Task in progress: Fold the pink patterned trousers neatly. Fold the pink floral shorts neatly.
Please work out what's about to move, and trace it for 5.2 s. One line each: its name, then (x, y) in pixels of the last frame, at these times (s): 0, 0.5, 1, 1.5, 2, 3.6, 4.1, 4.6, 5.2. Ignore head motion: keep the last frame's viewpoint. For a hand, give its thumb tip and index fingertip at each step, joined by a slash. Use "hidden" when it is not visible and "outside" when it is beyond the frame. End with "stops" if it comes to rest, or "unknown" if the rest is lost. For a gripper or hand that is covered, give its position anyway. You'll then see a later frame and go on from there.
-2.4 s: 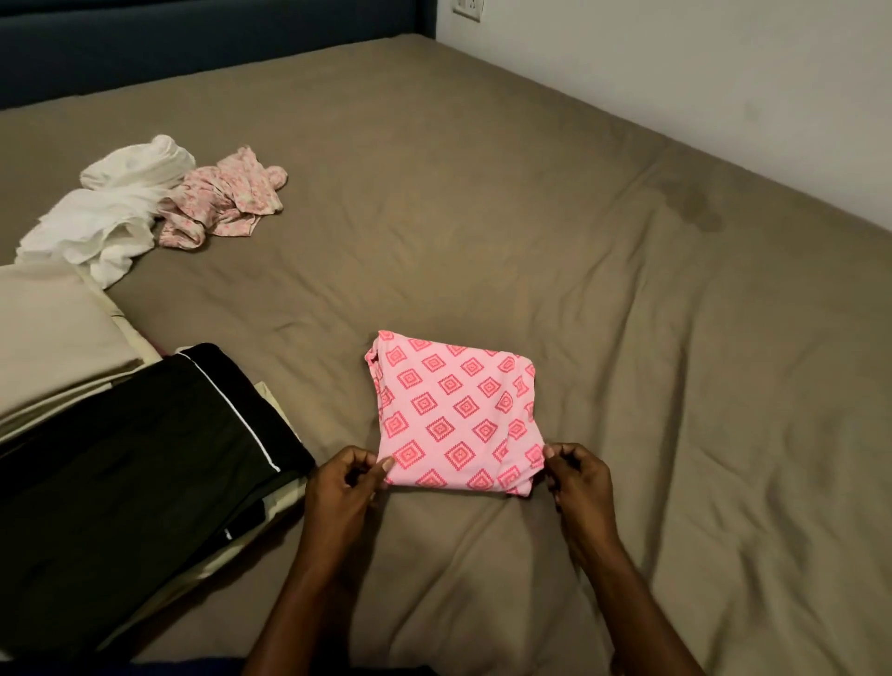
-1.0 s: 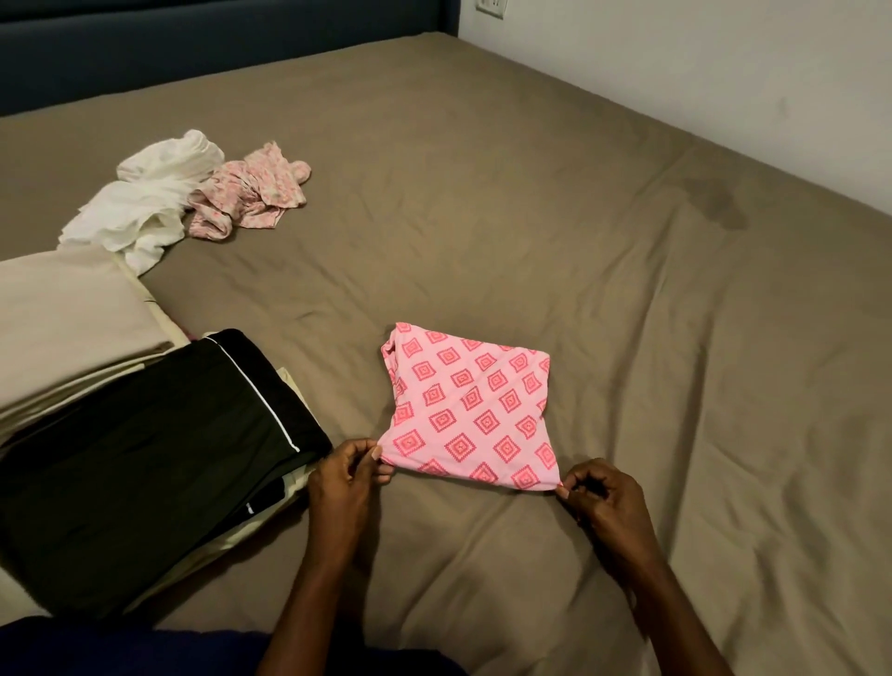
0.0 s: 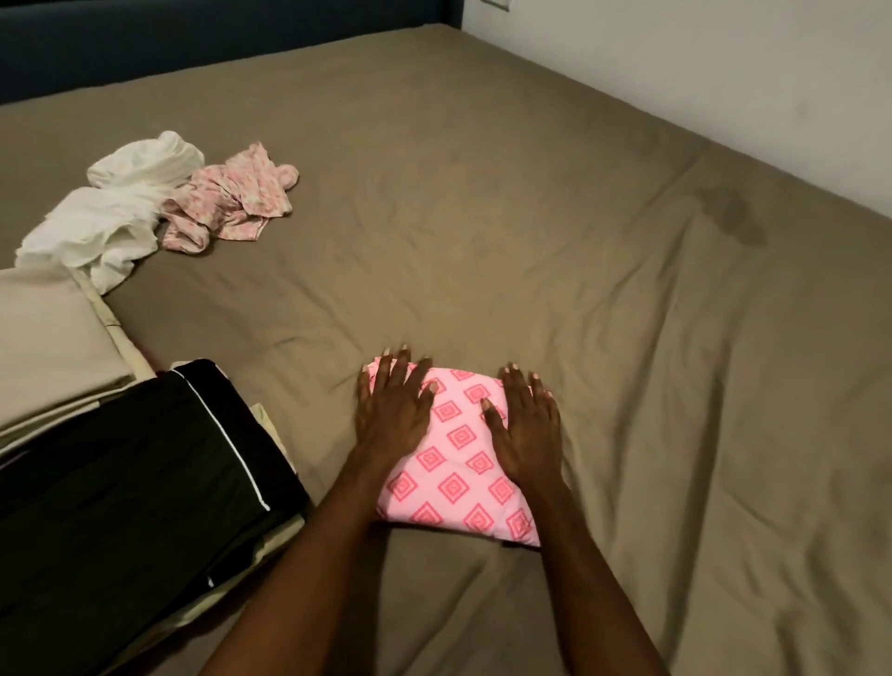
pink diamond-patterned trousers: (457, 453) (469, 449) (422, 453) (144, 496) (133, 508) hidden (113, 499) stops
pink floral shorts: (227, 198) (227, 198) (227, 198) (227, 198) (227, 198) (223, 193) (218, 204) (403, 328) (417, 410)
left hand: (433, 390)/(427, 368) (432, 428)/(391, 426) (367, 437)/(366, 423) outside/(13, 535) outside (175, 225)/(156, 211) (227, 272)/(233, 259) (317, 396)/(332, 342) (290, 444)/(296, 411)
right hand: (490, 401)/(506, 377) (541, 433)/(537, 448) (462, 437)/(445, 431) (157, 444)/(172, 440) (188, 446)/(176, 400) (219, 241)/(217, 236) unknown

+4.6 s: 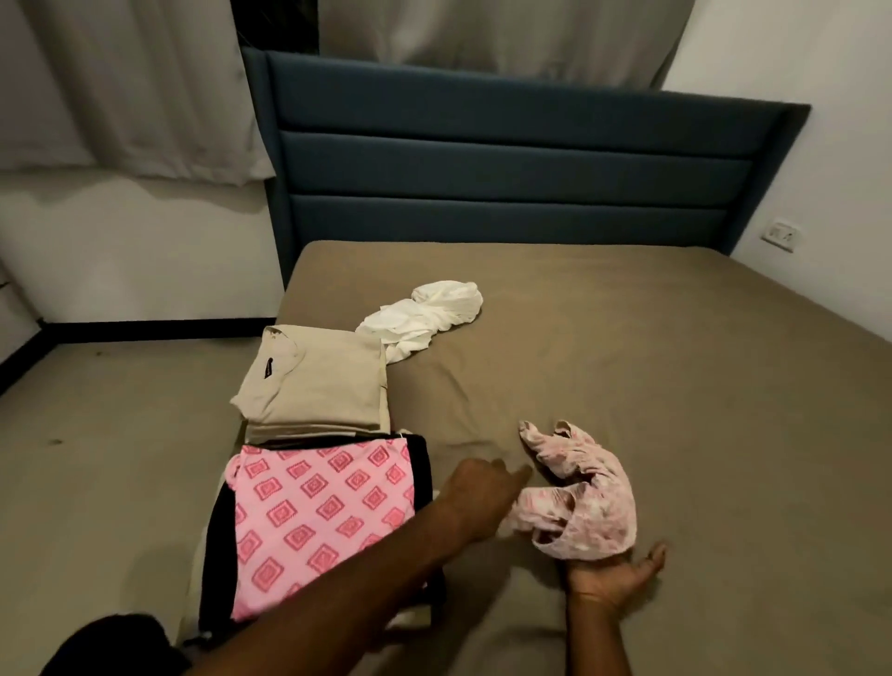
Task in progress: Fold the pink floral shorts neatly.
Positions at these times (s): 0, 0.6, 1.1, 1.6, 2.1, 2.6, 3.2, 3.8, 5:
pink floral shorts: (585, 499) (577, 583) (552, 541) (521, 553) (548, 562) (595, 402) (646, 472) (603, 650) (596, 650)
left hand: (491, 516)/(523, 478) (470, 544)/(487, 521) (429, 475)/(435, 468) (382, 469)/(402, 423) (419, 490)/(414, 493) (517, 285)/(510, 300) (518, 464)/(523, 465) outside (570, 645)/(572, 633)
right hand: (634, 539)/(602, 491) (584, 603)/(608, 607) (565, 585)/(576, 571) (544, 600)/(549, 584) (695, 611)/(686, 571) (772, 347)/(749, 332) (853, 611)/(852, 553) outside (727, 554)/(731, 560)

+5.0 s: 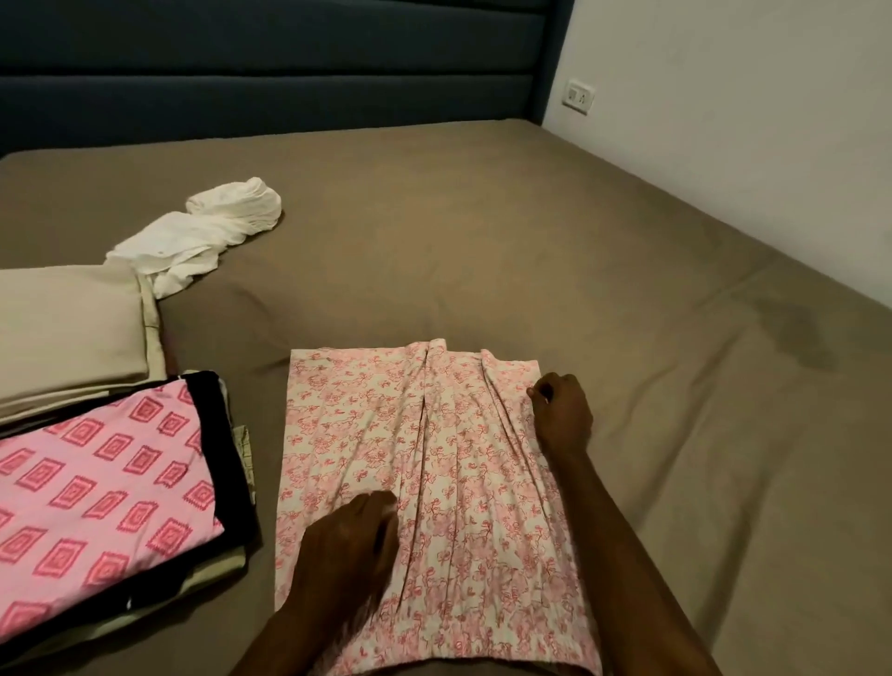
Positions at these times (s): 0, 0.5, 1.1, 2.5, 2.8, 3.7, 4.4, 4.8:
left hand: (393, 519)/(396, 507) (389, 525)/(389, 505) (340, 557)/(329, 536) (290, 624)/(263, 625) (300, 514)/(286, 478) (262, 386)/(252, 376) (362, 567)/(320, 505) (282, 602)/(260, 596)
right hand: (534, 390)/(538, 393) (604, 400)/(603, 401) (595, 462)/(593, 472) (614, 627)/(633, 636) (548, 507)/(557, 503) (413, 348)/(413, 351) (386, 521)/(411, 468) (297, 446)/(317, 419)

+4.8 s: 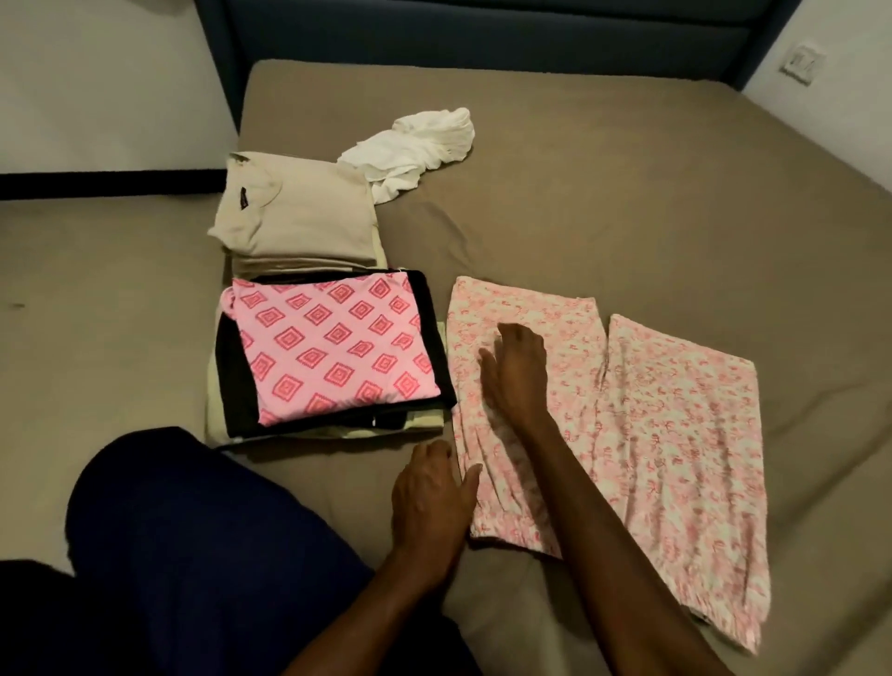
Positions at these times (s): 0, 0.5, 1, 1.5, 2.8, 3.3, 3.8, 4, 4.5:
pink floral shorts: (610, 446) (610, 423) (616, 429) (662, 440) (694, 473) (682, 509) (674, 547) (674, 547) (673, 536)
left hand: (477, 462)/(455, 453) (481, 498)/(466, 499) (510, 503)/(486, 465) (755, 561)/(744, 498) (650, 573)/(657, 504) (612, 603)/(598, 558) (601, 567)/(611, 523) (644, 564)/(626, 467) (574, 541)/(611, 482)
right hand: (487, 351)/(503, 334) (443, 293)/(464, 293) (500, 267)/(496, 273) (772, 314)/(764, 316) (723, 571)/(771, 565) (725, 639)/(752, 578) (775, 661)/(768, 656) (698, 549)/(716, 513) (775, 628)/(758, 571)

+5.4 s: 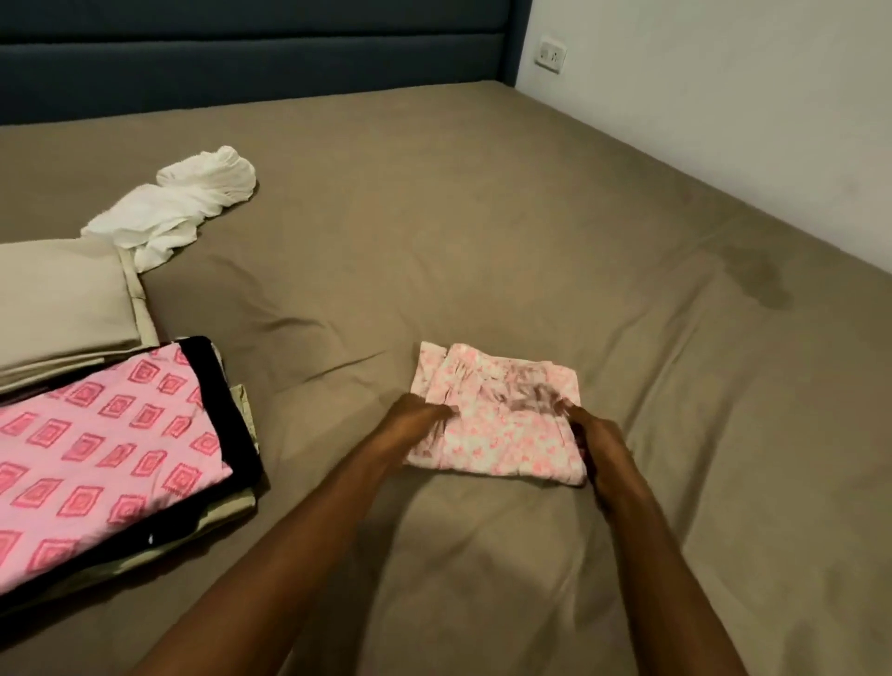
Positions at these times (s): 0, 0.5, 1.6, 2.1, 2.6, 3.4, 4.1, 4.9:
pink floral shorts: (498, 417) (472, 498) (441, 575) (430, 571) (423, 578) (430, 571) stops
left hand: (454, 412)/(450, 415) (407, 511)/(412, 503) (378, 489)/(372, 498) (413, 542)/(430, 496) (336, 578)/(304, 561) (287, 617)/(283, 616) (300, 649)/(275, 620) (295, 630)/(278, 632)
right hand: (552, 411)/(549, 425) (554, 514)/(548, 542) (491, 495)/(498, 491) (443, 524)/(463, 474) (560, 606)/(558, 587) outside/(560, 665) outside outside

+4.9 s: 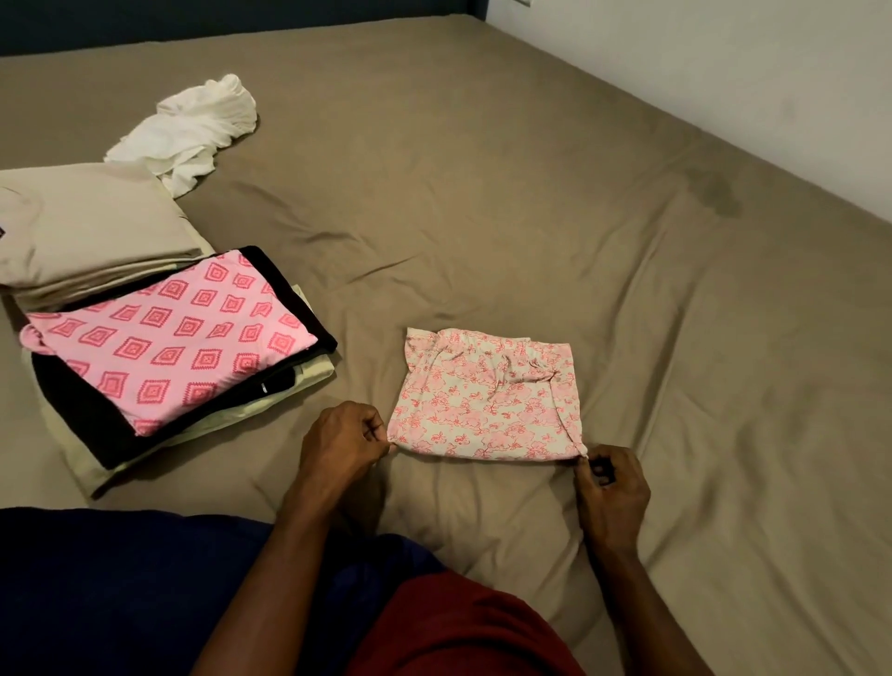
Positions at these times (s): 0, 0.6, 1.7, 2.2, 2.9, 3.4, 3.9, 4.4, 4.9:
pink floral shorts: (488, 397) (492, 397) (473, 367) (474, 369) (475, 366) (473, 371) (466, 366) (466, 366) (471, 371)
left hand: (388, 448)/(379, 447) (404, 468)/(407, 434) (367, 326)/(368, 313) (406, 385)/(398, 390) (421, 406)/(408, 406) (404, 397)/(396, 404) (461, 368)/(406, 318) (456, 363)/(441, 321) (443, 368)/(385, 332)
right hand: (581, 463)/(587, 459) (573, 474)/(581, 432) (588, 332)/(578, 300) (573, 388)/(572, 392) (504, 420)/(502, 410) (505, 420)/(498, 417) (489, 334)/(501, 308) (474, 350)/(484, 316) (516, 374)/(546, 336)

